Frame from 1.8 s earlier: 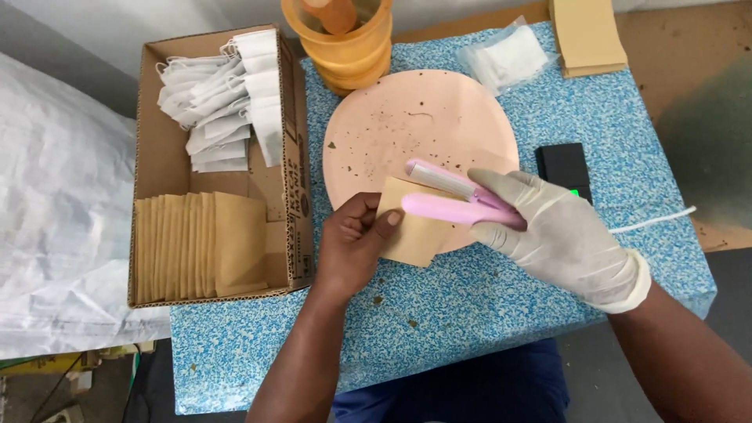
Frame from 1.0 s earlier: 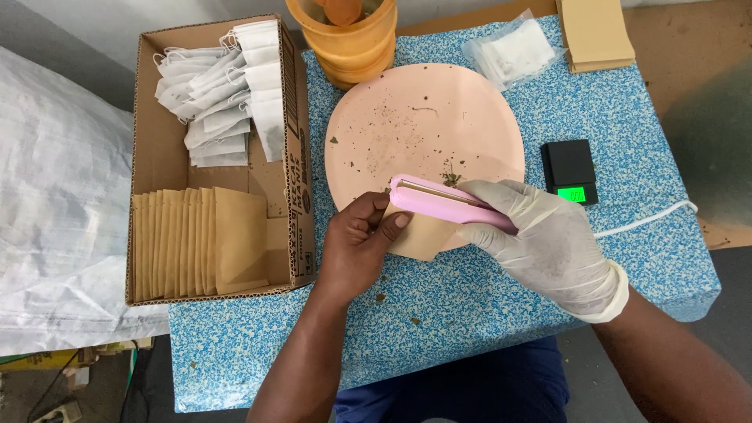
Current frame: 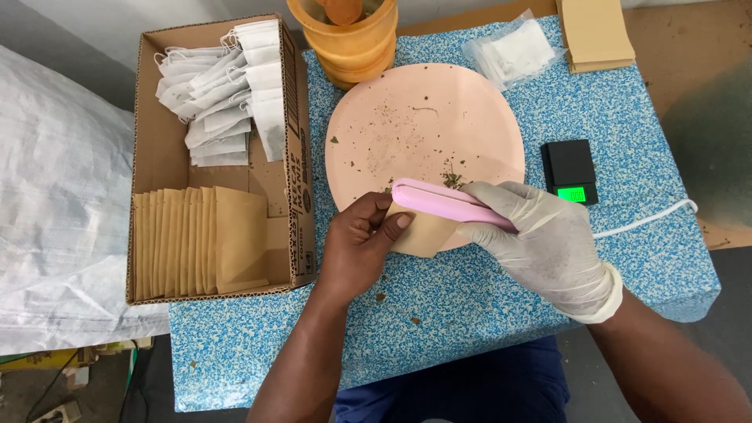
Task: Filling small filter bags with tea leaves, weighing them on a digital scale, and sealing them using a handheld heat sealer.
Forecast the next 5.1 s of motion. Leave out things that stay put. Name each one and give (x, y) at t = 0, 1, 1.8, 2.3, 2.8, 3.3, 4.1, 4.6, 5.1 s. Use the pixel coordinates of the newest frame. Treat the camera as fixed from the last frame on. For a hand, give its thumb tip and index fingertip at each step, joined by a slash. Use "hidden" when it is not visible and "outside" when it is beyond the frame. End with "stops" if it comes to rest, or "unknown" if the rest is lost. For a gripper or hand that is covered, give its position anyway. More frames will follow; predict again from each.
pink handheld heat sealer: (464, 208) (477, 201) stops
left hand: (405, 218)/(408, 201) (412, 221)/(416, 209) (412, 221)/(414, 213) stops
right hand: (458, 234)/(470, 183) (476, 219)/(483, 181) stops

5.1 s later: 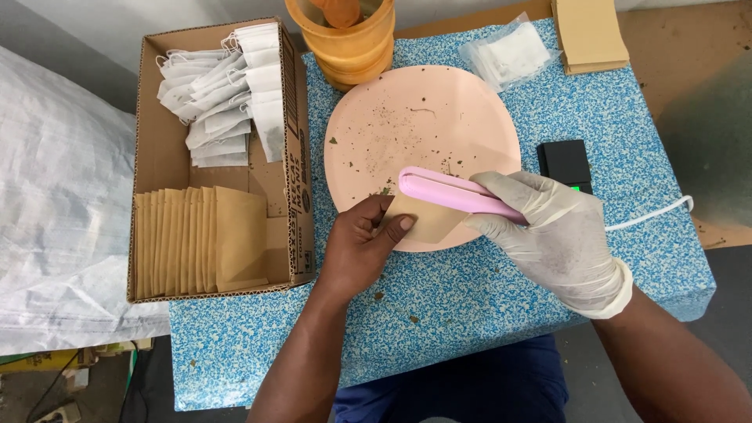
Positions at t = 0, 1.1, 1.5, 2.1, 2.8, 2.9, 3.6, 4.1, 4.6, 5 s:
pink handheld heat sealer: (470, 197) (472, 198) (472, 199) (472, 198) (618, 93) (624, 101) (626, 115) (606, 128) stops
brown paper sachet: (428, 213) (425, 211) (425, 211) (426, 212) (422, 206) (420, 207) (415, 209) (402, 190) (402, 202) (407, 202)
left hand: (410, 220)/(411, 216) (409, 220)/(410, 218) (410, 220)/(411, 215) (410, 222)/(412, 211) (403, 215)/(408, 199) (402, 215)/(408, 197) (402, 218)/(403, 205) (386, 201)/(387, 198) (374, 178)/(368, 163) (367, 189)/(380, 159)
right hand: (471, 217)/(478, 177) (473, 217)/(481, 178) (472, 217)/(480, 178) (471, 218)/(479, 179) (605, 114)/(619, 88) (608, 118)/(630, 101) (608, 115)/(657, 98) (425, 214)/(433, 189) (424, 213)/(430, 197) (434, 201)/(441, 179)

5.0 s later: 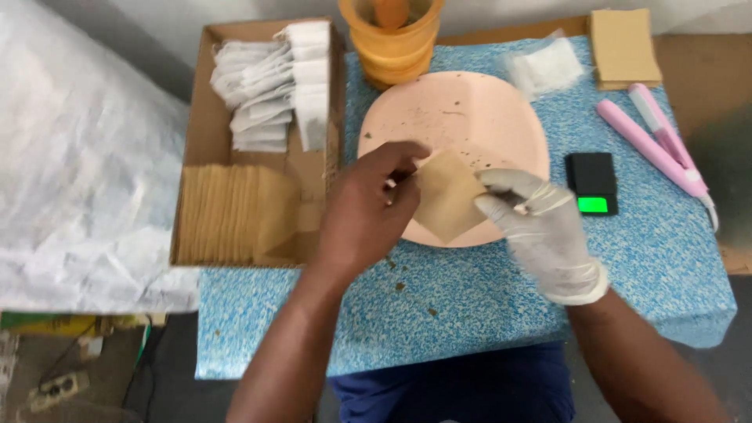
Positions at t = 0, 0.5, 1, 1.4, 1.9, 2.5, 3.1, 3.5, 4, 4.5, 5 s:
brown paper sachet: (444, 196) (315, 195) (269, 214) (263, 214) (273, 208) (299, 201) (295, 197) stops
left hand: (411, 178)/(426, 151) (260, 204)/(283, 163) (243, 237)/(237, 238) (253, 252)/(255, 223) (277, 234)/(275, 248) (296, 221)/(288, 183) (297, 222)/(284, 179) (296, 223)/(282, 177) (295, 219)/(281, 182) (295, 218)/(285, 184) (298, 217)/(287, 184)
right hand: (467, 199)/(476, 179) (409, 166)/(403, 134) (414, 188)/(417, 159) (413, 190)/(411, 167) (417, 188)/(417, 164) (428, 176)/(425, 154) (437, 167)/(431, 146) (437, 165)/(433, 142) (428, 168)/(421, 144) stops

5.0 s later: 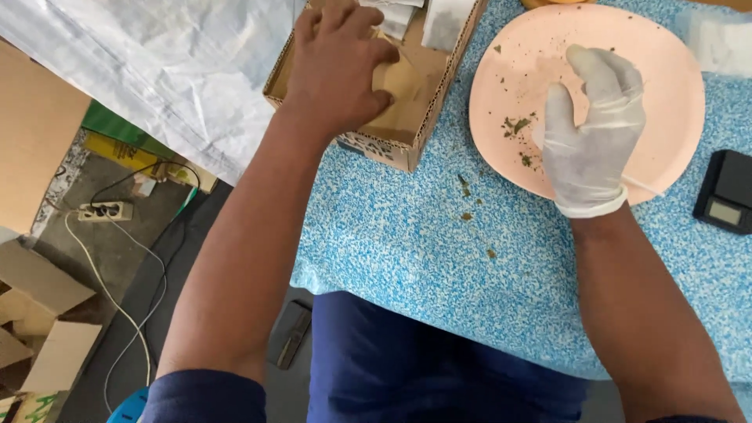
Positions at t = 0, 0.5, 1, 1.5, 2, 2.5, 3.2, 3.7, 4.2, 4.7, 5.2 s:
brown paper sachet: (396, 78) (395, 83) (395, 81) (392, 80) (395, 77) (394, 76) (390, 77) (381, 92) stops
left hand: (393, 100)/(396, 61) (394, 96)/(395, 61) (391, 90)/(396, 57) (395, 88)/(395, 53) (395, 88)/(396, 52) (397, 91)/(397, 53) (390, 87)/(393, 49) (488, 167)/(499, 159) (482, 250)/(490, 237) (481, 244)/(488, 228) (477, 249)/(485, 229)
right hand: (563, 84)/(572, 54) (565, 90)/(574, 58) (565, 91)/(576, 58) (565, 91)/(578, 60) (566, 88)/(581, 59) (579, 79)/(594, 48) (643, 124)/(659, 97) (679, 168)/(683, 148) (672, 169)/(679, 147) (677, 169)/(687, 147) (677, 166)/(688, 147)

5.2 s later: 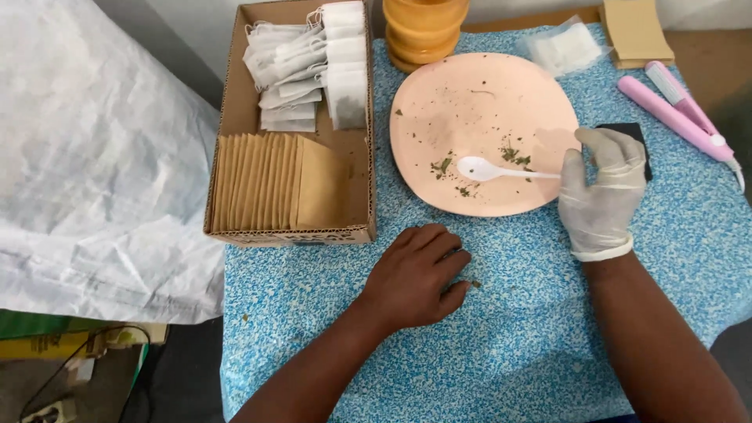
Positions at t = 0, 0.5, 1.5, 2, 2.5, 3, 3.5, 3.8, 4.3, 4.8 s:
left hand: (467, 284)/(464, 263) (466, 288)/(465, 264) (467, 291)/(463, 265) (463, 286)/(463, 261) (467, 275)/(465, 257) (466, 269)/(458, 251) (462, 265)/(458, 248) (460, 264)/(455, 248) (457, 258)/(453, 247) (456, 258)/(450, 249)
right hand: (579, 150)/(579, 134) (578, 148)/(579, 133) (578, 151)/(577, 135) (571, 155)/(570, 139) (573, 154)/(572, 138) (486, 122)/(474, 104) (309, 56)/(297, 51) (290, 72)/(279, 69) (327, 107)/(298, 127) (321, 113)/(314, 122)

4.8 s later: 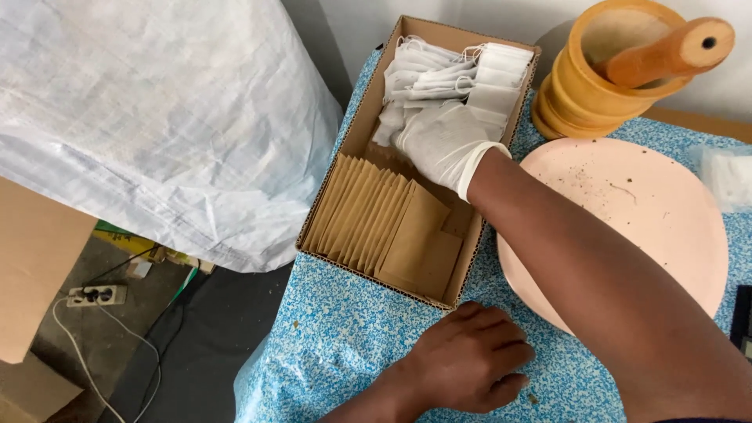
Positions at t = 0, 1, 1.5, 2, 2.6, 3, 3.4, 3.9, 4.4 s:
white filter tea bag: (389, 127) (447, 118) (636, 242) (646, 225) (663, 247) (660, 259) (656, 255) stops
left hand: (523, 376)/(519, 358) (529, 381)/(531, 364) (612, 313)/(600, 266) (637, 238)/(639, 216) (654, 253)/(670, 245) (648, 255)/(669, 252) (647, 255)/(667, 252) (644, 254)/(663, 253) (639, 254)/(658, 253)
right hand: (431, 143)/(420, 148) (492, 127)/(476, 121) (657, 265)/(650, 260) outside outside outside outside outside outside

